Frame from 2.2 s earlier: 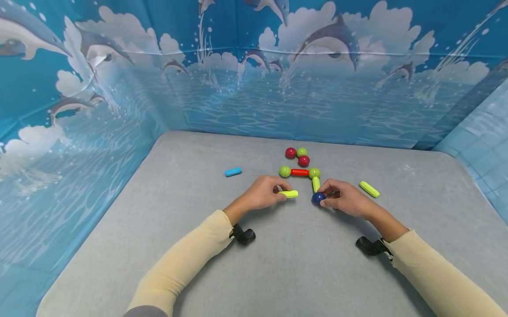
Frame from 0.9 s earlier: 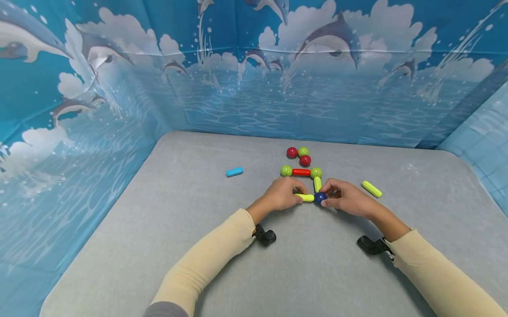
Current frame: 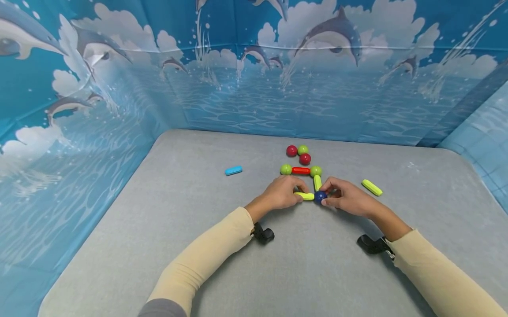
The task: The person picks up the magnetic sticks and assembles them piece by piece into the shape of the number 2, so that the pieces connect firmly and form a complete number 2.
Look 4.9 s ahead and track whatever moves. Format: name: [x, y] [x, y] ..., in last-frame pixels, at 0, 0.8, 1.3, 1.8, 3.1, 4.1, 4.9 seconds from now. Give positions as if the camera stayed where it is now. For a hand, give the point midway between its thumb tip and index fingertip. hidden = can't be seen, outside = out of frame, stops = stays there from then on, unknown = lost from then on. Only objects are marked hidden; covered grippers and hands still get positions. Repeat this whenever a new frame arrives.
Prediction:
red magnetic ball: [291, 151] [291, 151] [292, 152] [283, 153] [275, 154] [261, 190] [275, 192]
left hand: [313, 197] [295, 157] [302, 151] [292, 152] [284, 152] [269, 190] [285, 192]

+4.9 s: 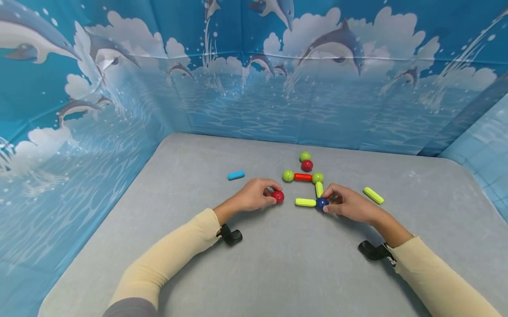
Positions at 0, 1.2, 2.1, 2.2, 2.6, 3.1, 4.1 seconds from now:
red magnetic ball: [278, 196] [289, 200] stops
left hand: [287, 197] [298, 200] [299, 197] [299, 198] [296, 195] [248, 164] [247, 173]

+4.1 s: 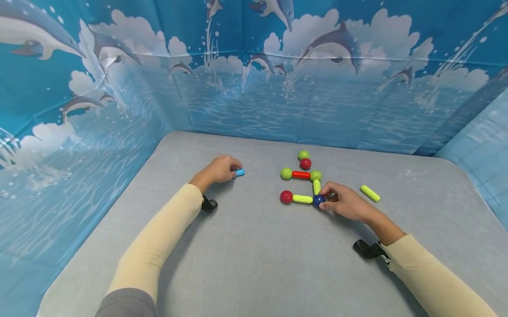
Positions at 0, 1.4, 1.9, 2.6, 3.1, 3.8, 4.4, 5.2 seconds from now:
light blue magnetic stick: [237, 173] [260, 197] [281, 208] [283, 204] [284, 202] [284, 207] stops
left hand: [247, 171] [270, 194] [290, 205] [291, 200] [289, 199] [286, 197] [295, 192] [296, 191]

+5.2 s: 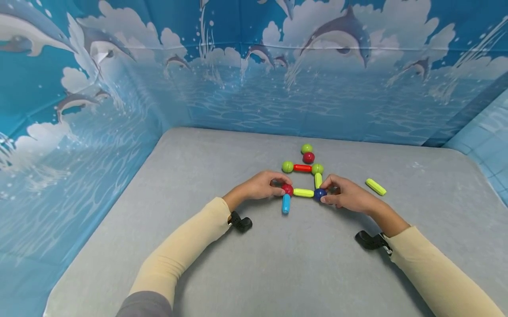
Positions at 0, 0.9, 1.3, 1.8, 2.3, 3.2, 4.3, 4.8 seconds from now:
red magnetic ball: [309, 158] [309, 158] [309, 158] [316, 159] [328, 162] [330, 201] [300, 225] [289, 225]
right hand: [328, 195] [331, 165] [321, 155] [324, 157] [333, 159] [337, 203] [309, 226] [299, 226]

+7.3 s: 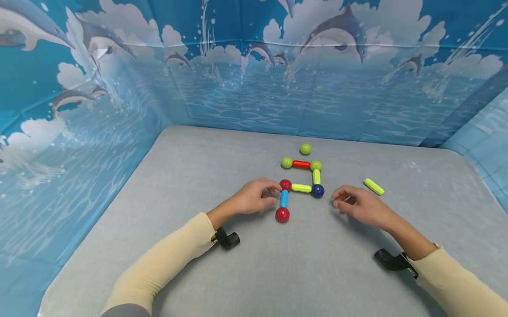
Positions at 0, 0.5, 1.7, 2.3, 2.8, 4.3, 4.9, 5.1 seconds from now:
yellow-green magnetic stick: [374, 187] [374, 187] [365, 190] [331, 203] [317, 210] [303, 217] stops
left hand: [287, 196] [292, 214] [289, 214] [290, 214] [290, 214] [293, 214] stops
right hand: [341, 201] [384, 183] [371, 192] [341, 205] [326, 212] [313, 219] stops

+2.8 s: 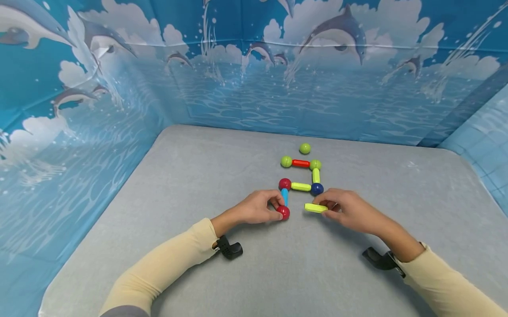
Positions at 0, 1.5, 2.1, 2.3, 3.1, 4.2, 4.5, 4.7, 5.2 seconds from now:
yellow-green magnetic stick: [317, 209] [302, 215] stops
green magnetic ball: [305, 149] [305, 149] [305, 149] [305, 149] [305, 149] [310, 153] [310, 152] [311, 153] [326, 155]
right hand: [325, 211] [312, 218] [311, 217] [311, 216] [328, 167] [318, 151] [318, 151] [318, 152] [331, 153]

